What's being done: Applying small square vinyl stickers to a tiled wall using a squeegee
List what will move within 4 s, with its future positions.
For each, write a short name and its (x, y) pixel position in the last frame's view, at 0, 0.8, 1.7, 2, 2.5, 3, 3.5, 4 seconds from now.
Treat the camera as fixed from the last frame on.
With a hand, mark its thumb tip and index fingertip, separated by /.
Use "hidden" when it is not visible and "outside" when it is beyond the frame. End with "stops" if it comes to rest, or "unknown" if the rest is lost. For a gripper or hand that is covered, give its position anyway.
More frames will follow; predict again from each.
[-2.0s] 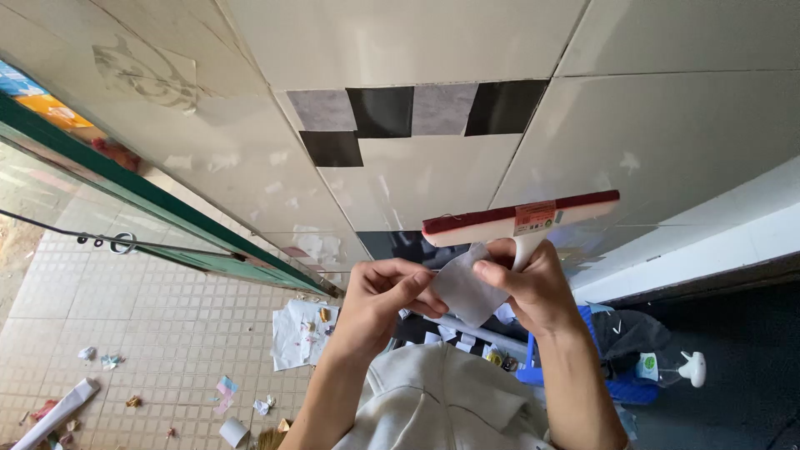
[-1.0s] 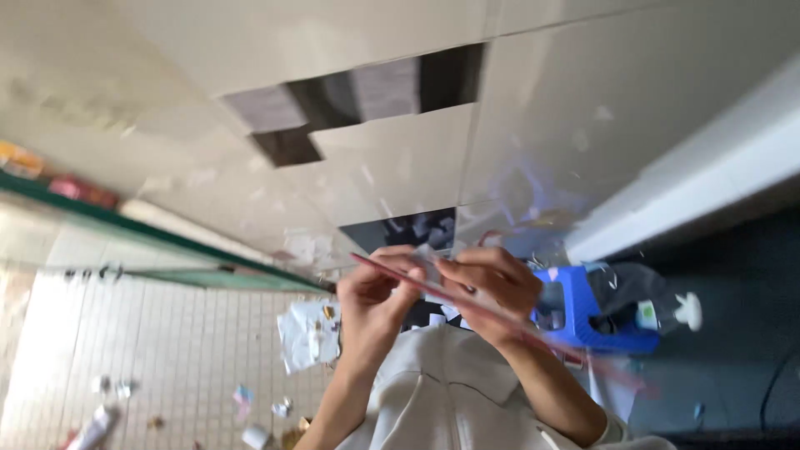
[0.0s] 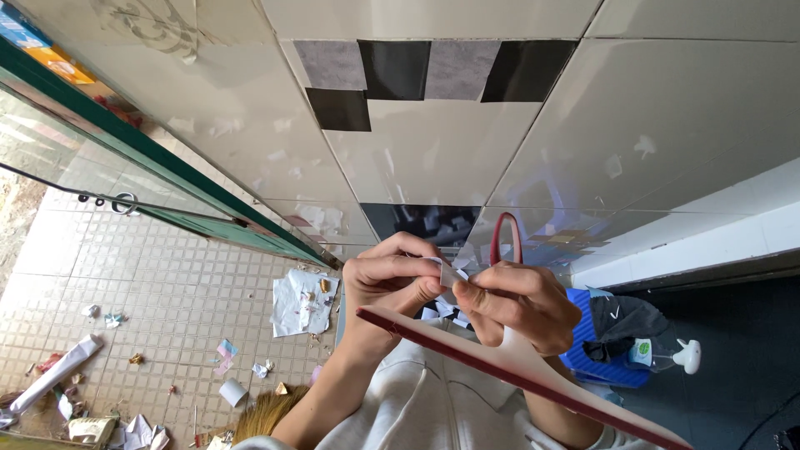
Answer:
red and white squeegee: (515, 347) (516, 351) (528, 278) (531, 304) (528, 329) (507, 195) (529, 195) (520, 211)
gray marbled square sticker: (446, 274) (443, 282) (433, 252) (437, 254) (432, 250) (421, 242) (435, 246) (439, 247)
left hand: (450, 281)/(445, 278) (433, 279)/(444, 277) (410, 243)/(413, 235) (425, 252)/(415, 235) (455, 267)/(450, 266) (437, 241)/(434, 244) (454, 250)/(449, 255) (460, 254)/(459, 261)
right hand: (467, 281)/(457, 291) (456, 289)/(458, 292) (447, 283)/(461, 248) (456, 267)/(470, 269) (463, 263)/(469, 263) (500, 240)/(490, 199) (489, 250)/(467, 219) (474, 269)/(466, 238)

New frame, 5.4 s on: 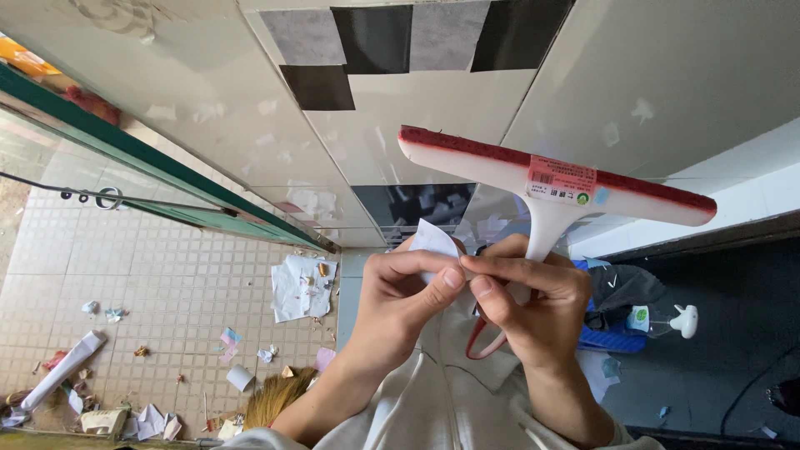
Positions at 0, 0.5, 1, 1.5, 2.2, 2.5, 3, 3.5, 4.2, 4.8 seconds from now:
red and white squeegee: (554, 210) (554, 208) (543, 206) (563, 198) (548, 192) (510, 194) (514, 172) (477, 166) (507, 197) (463, 175)
gray marbled square sticker: (436, 247) (437, 245) (439, 233) (469, 228) (493, 260) (459, 267) (420, 215) (379, 145) (375, 105) (376, 102)
left hand: (460, 274)/(468, 280) (462, 270)/(471, 275) (457, 257)/(456, 267) (453, 266)/(458, 269) (461, 345)/(454, 234) (446, 279)/(443, 234) (406, 235)/(407, 222) (366, 131)/(363, 120) (353, 103)/(357, 109) (355, 96)/(362, 103)
right hand: (476, 275)/(470, 259) (478, 274)/(468, 259) (464, 257)/(461, 253) (495, 247)/(493, 251) (482, 228)/(481, 235) (457, 251)/(459, 249) (443, 209)/(442, 205) (408, 162)/(414, 149) (461, 199)/(468, 183) (454, 195)/(444, 185)

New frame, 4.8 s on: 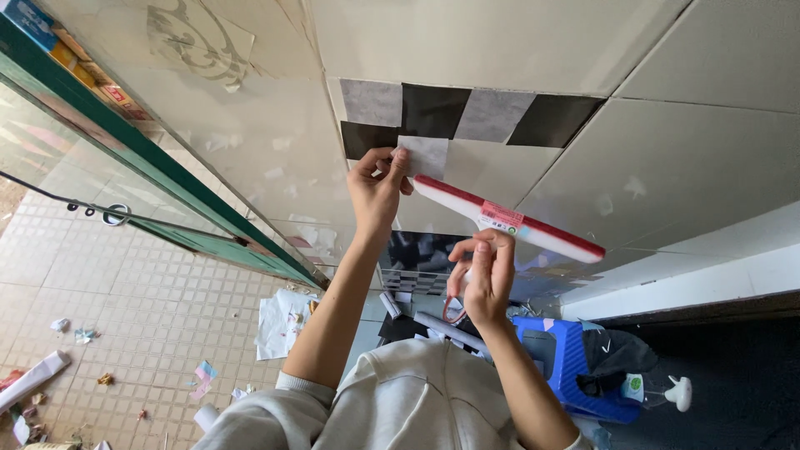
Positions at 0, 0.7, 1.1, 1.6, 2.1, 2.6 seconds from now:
red and white squeegee: (495, 230) (477, 189) (474, 177) (475, 168) stops
left hand: (402, 149)/(406, 156) (399, 149)/(404, 153) (401, 147)/(405, 153) (402, 147)/(403, 153) (390, 154)/(399, 156) (388, 209)/(395, 214)
right hand: (486, 247)/(476, 236) (474, 207)/(467, 202) (472, 195)/(463, 191) (471, 185)/(463, 179) stops

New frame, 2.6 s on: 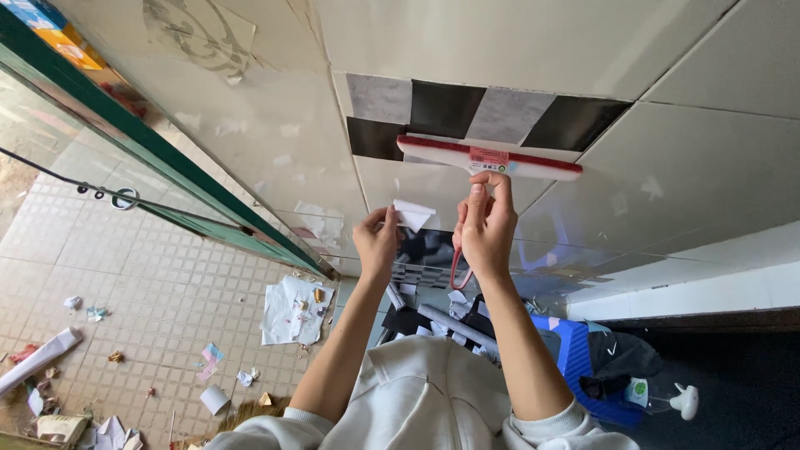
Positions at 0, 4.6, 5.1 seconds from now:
red and white squeegee: (486, 170) (504, 279) (529, 283)
white backing paper: (412, 214) (400, 295) (400, 295)
left hand: (393, 208)/(400, 213) (390, 427)/(384, 427) (362, 390)/(366, 391)
right hand: (481, 188)/(471, 182) (496, 292)/(494, 289) (501, 295)/(492, 293)

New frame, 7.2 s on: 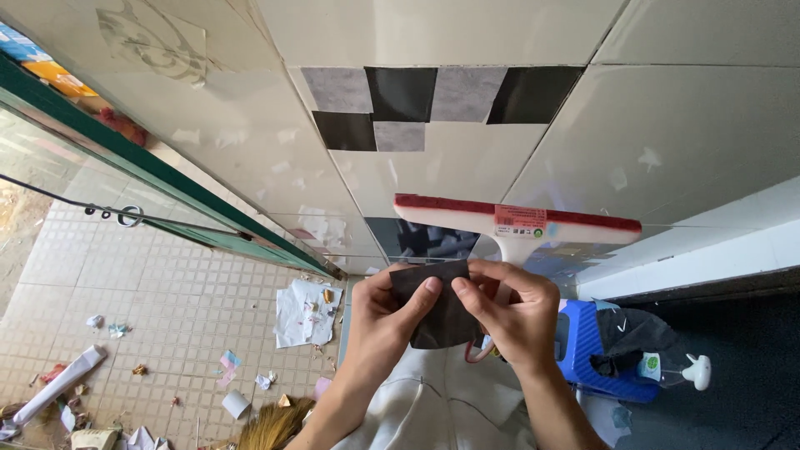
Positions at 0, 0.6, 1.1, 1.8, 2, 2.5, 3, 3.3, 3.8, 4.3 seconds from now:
red and white squeegee: (518, 243) (551, 301) (549, 316) (550, 317) (550, 320) (552, 319) (555, 320) (556, 320) (552, 320) (550, 318)
black square sticker: (435, 304) (453, 267) (457, 273) (455, 276) (456, 278) (454, 280) (450, 283) (450, 285) (450, 288) (457, 284)
left hand: (436, 281)/(432, 292) (455, 297)/(455, 299) (447, 302)/(454, 298) (445, 302)/(452, 302) (446, 303)/(453, 305) (446, 309)/(453, 309) (448, 313)/(452, 322) (449, 315)/(453, 326) (450, 312)/(453, 317) (452, 305)/(456, 311)
right hand: (457, 283)/(463, 270) (461, 286)/(460, 280) (466, 289)/(459, 286) (463, 295)/(460, 290) (465, 293)/(461, 293) (466, 298)/(460, 298) (467, 307)/(462, 302) (472, 302)/(463, 304) (472, 306)/(463, 303) (472, 298)/(463, 297)

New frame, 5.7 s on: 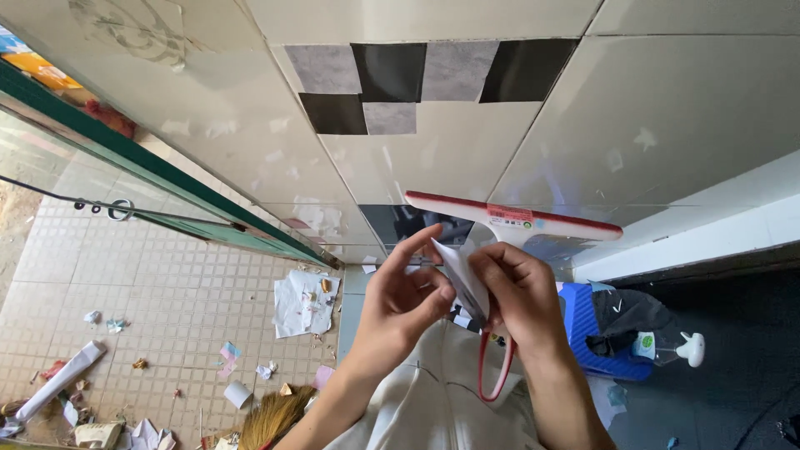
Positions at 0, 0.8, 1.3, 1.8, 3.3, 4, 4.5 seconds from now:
red and white squeegee: (510, 233) (511, 236) (556, 222) (579, 199) (530, 207) (502, 179) (520, 185)
black square sticker: (465, 283) (462, 299) (458, 249) (473, 213) (446, 131) stops
left hand: (454, 290)/(445, 233) (457, 304)/(443, 278) (458, 254)/(444, 236) (462, 221)/(455, 212) (427, 130)/(427, 136) (427, 133)/(429, 134) (429, 139)/(434, 138)
right hand: (478, 257)/(469, 271) (471, 271)/(466, 277) (491, 248)/(489, 248) (503, 199)/(505, 197) (532, 228)/(538, 202) (506, 202)/(508, 189) (525, 209)/(530, 197)

